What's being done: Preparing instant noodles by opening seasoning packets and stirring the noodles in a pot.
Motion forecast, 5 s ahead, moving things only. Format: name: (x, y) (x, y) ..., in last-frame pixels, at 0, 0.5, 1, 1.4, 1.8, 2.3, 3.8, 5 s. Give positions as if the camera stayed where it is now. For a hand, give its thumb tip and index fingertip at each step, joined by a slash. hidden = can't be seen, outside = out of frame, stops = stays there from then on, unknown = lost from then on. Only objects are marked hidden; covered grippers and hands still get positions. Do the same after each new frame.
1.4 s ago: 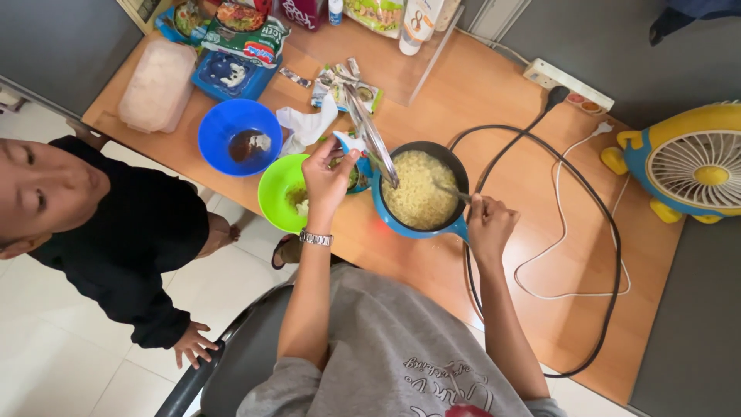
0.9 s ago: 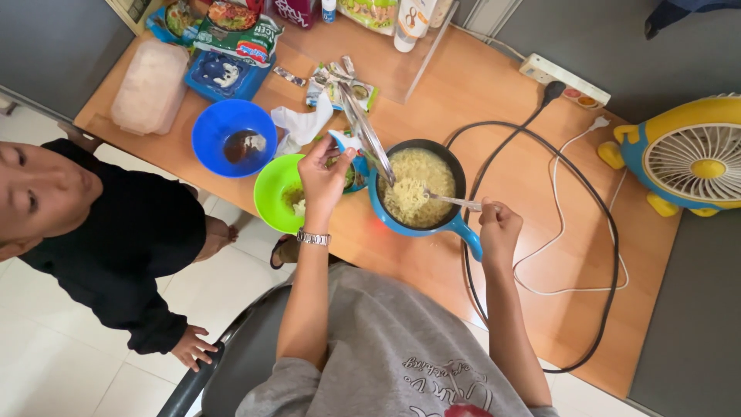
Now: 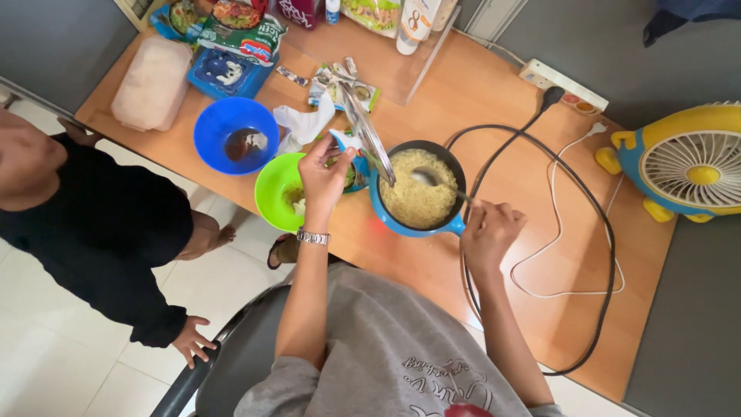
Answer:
metal spoon: (449, 190) (454, 193) (444, 208) (447, 207) (476, 196) (464, 187) (466, 198) (484, 176)
left hand: (350, 152)/(335, 131) (344, 151)/(328, 129) (346, 151)/(331, 130) (346, 151)/(332, 131) (343, 150)/(328, 128) (345, 152)/(329, 132) (341, 153)/(324, 132) (338, 151)/(318, 129)
right hand: (477, 199)/(473, 207) (474, 201)/(471, 208) (467, 210)/(464, 221) (481, 206)/(472, 220) (514, 199)/(506, 211) (493, 199)/(487, 208) (503, 203)/(493, 218) (516, 194)/(512, 200)

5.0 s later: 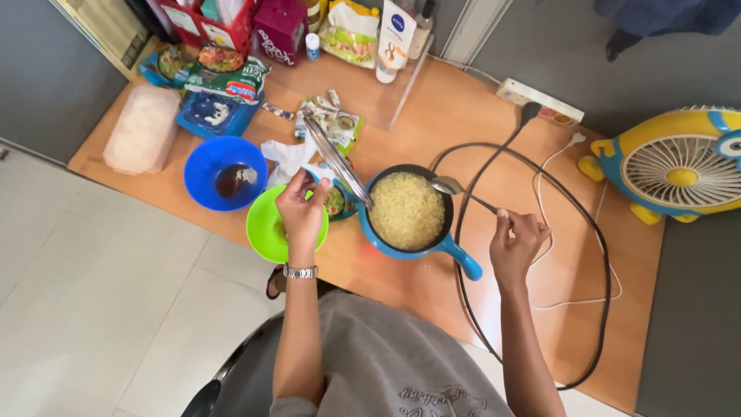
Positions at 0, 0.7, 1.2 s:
metal spoon: (470, 197) (422, 234) (434, 235)
right hand: (503, 212)/(499, 218) (443, 237)/(439, 254) (464, 238)/(454, 255)

